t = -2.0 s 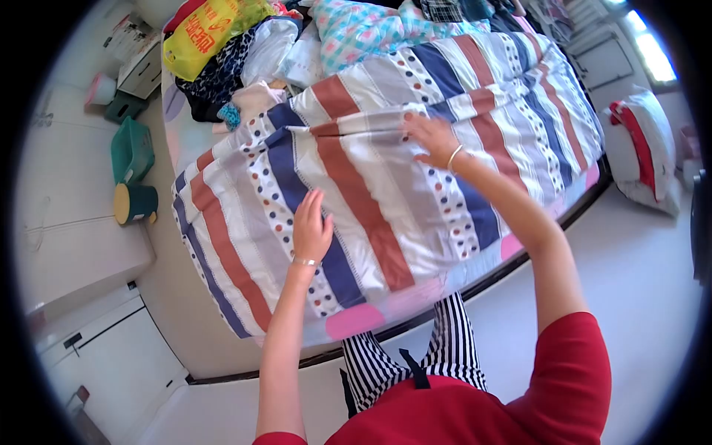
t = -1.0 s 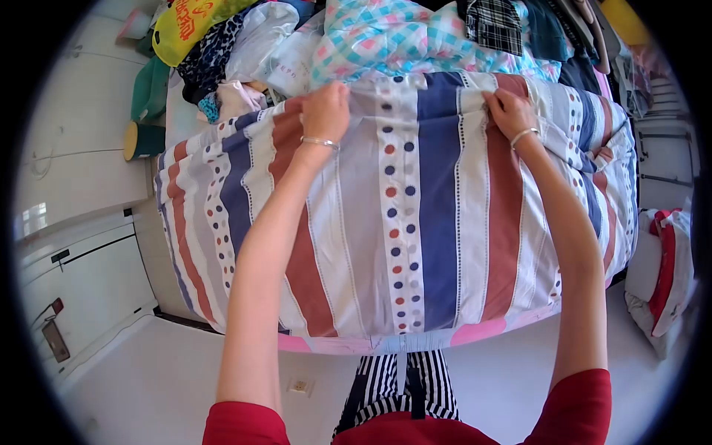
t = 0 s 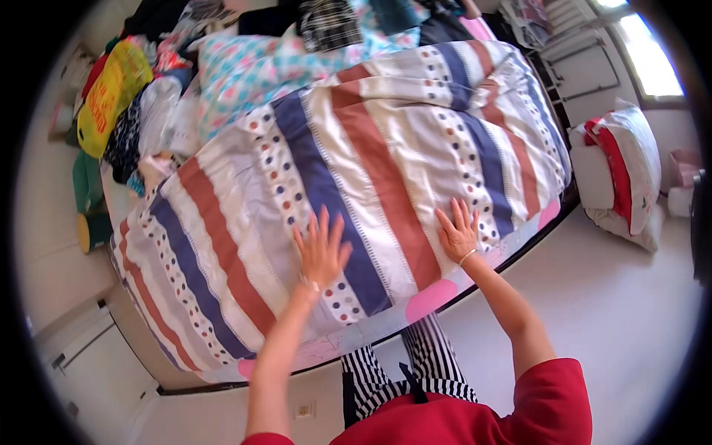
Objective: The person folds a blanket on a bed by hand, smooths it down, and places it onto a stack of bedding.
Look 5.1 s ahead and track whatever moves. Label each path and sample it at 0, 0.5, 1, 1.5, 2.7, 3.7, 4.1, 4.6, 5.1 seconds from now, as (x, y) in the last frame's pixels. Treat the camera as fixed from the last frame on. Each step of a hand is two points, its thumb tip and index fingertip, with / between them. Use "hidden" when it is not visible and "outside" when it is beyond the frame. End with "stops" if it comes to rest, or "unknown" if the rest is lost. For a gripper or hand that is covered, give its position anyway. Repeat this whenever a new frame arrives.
striped and dotted blanket: (334, 200) (427, 164) (476, 153) (501, 123) (521, 109) (548, 112) (558, 124) (557, 124) hidden
left hand: (345, 243)/(336, 215) (404, 267)/(379, 259) (493, 135)/(491, 102) (480, 82)/(475, 80) (520, 75)/(518, 63) (544, 60)/(546, 55) (546, 49)/(547, 49) (541, 46)/(542, 44) unknown
right hand: (440, 233)/(436, 213) (484, 247)/(475, 234) (528, 121)/(518, 98) (534, 83)/(528, 76) (538, 108)/(536, 98) (544, 89)/(550, 79) (562, 137)/(550, 137) (575, 167)/(567, 162) unknown

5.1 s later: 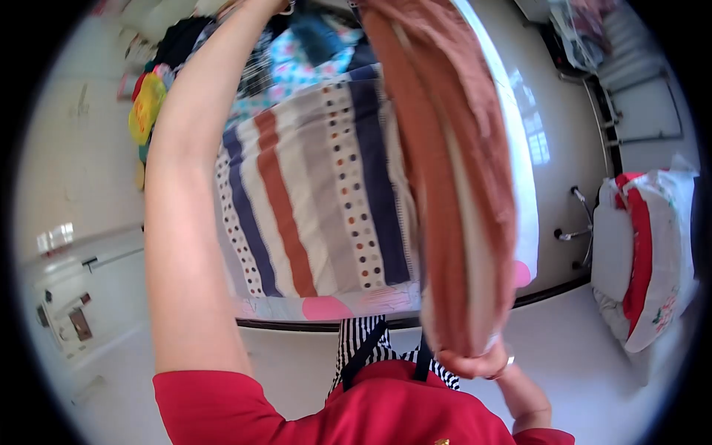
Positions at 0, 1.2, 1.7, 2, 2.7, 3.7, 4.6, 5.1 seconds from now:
striped and dotted blanket: hidden (209, 223) (216, 213) (242, 205) (246, 213) (201, 240) (170, 243) (168, 242)

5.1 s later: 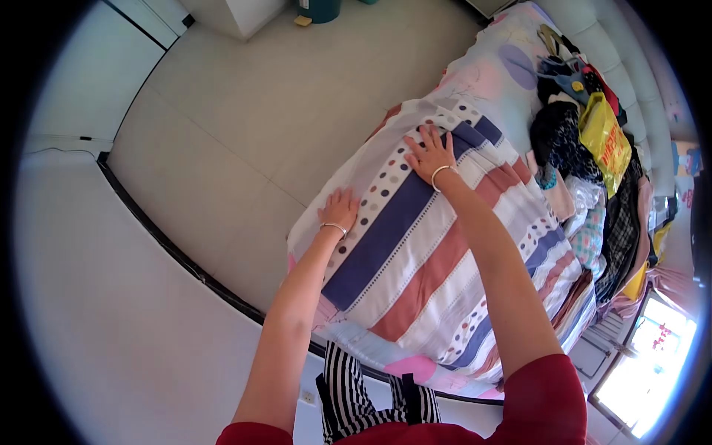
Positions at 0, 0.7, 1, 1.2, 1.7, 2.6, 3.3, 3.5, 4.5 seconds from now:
striped and dotted blanket: (456, 245) (429, 236) (432, 236) (434, 235) (487, 275) (546, 334) (547, 330) (549, 331) (567, 336)
left hand: (359, 201)/(349, 189) (323, 224)/(323, 241) (320, 239)/(318, 243) (310, 227)/(309, 227) (346, 309)/(339, 290) (507, 385)/(512, 376) (567, 303)/(574, 282) (572, 275)/(569, 268) (579, 312)/(584, 297)
right hand: (410, 154)/(411, 136) (407, 127)/(418, 101) (412, 124)/(415, 111) (409, 112)/(412, 103) (504, 75)/(515, 69) (577, 308)/(572, 299) (513, 364)/(514, 354) (518, 372)/(522, 359) (553, 369)/(559, 359)

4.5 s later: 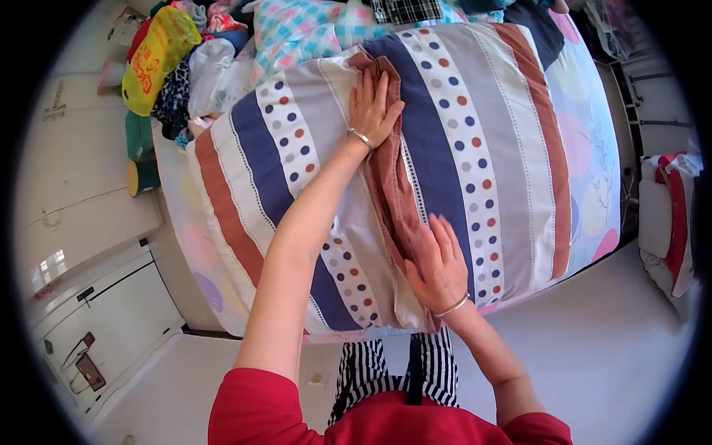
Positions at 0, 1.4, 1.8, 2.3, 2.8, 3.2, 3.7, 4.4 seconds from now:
striped and dotted blanket: (389, 178) (382, 166) (361, 194) (314, 236) (322, 229) (323, 230) (317, 272) (530, 183)
left hand: (399, 101)/(379, 71) (372, 121)/(361, 95) (384, 250)/(379, 220) (250, 262)/(231, 248) (277, 251)/(267, 231) (224, 243)/(233, 237) (196, 334)/(213, 314) (585, 176)/(567, 180)
right hand: (408, 267)/(415, 235) (358, 229)/(357, 202) (367, 287)/(370, 258) unknown

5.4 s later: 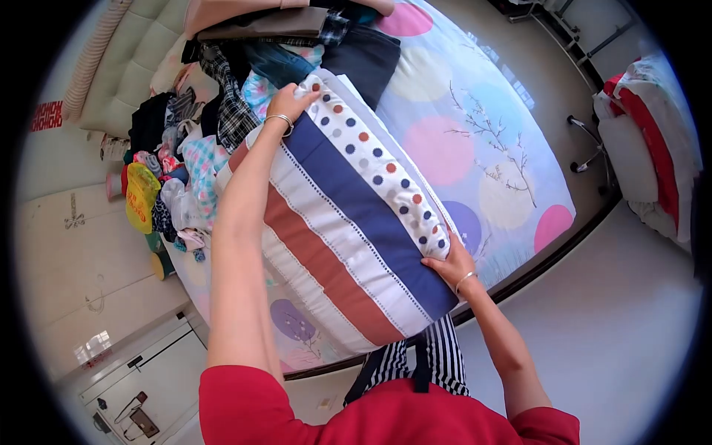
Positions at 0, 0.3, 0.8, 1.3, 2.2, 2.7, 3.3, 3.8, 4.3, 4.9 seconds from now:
striped and dotted blanket: (345, 211) (344, 205) (327, 205) (324, 212) (339, 236) (337, 228) (322, 220) (318, 224) (319, 220) (325, 216)
left hand: (318, 95)/(299, 99) (341, 91)/(325, 93) (298, 188)/(285, 161) (280, 167)/(267, 152) (336, 344)/(345, 338) (336, 327)/(340, 320) (317, 252)/(293, 242) (288, 261)/(265, 254) (239, 182)/(229, 170) (241, 165)/(237, 170)
right hand: (427, 265)/(447, 233) (425, 253)/(447, 229) (355, 199)/(343, 171) (344, 168)/(335, 147) (433, 271)/(454, 252) (427, 244)/(443, 215) (354, 182)/(355, 155) (369, 166)/(396, 141) (356, 146)/(368, 107) (321, 100)/(329, 81)

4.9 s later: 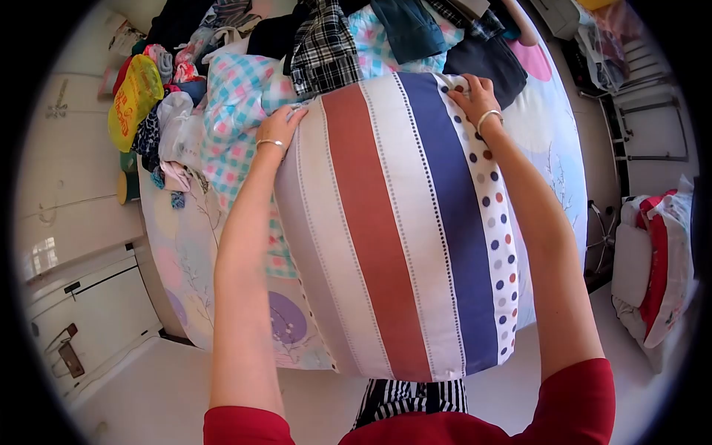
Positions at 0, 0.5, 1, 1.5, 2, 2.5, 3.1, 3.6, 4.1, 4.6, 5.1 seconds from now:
striped and dotted blanket: (395, 228) (398, 228) (412, 256) (469, 297) (454, 273) (454, 228) (464, 227) (463, 227) (446, 219) (565, 294) (637, 362)
left hand: (303, 112)/(290, 116) (301, 218)/(280, 205) (457, 296)/(423, 249) (448, 306)/(478, 290) (352, 315)/(332, 286) (400, 220)/(396, 188) (405, 167)/(394, 134) (402, 284)/(364, 288) (379, 282)/(381, 274) (481, 292)/(435, 258) (679, 278)/(682, 197)
right hand: (452, 92)/(466, 77) (497, 185)/(480, 191) (492, 247)/(480, 229) outside (416, 338)/(421, 319) (457, 288)/(466, 263) unknown

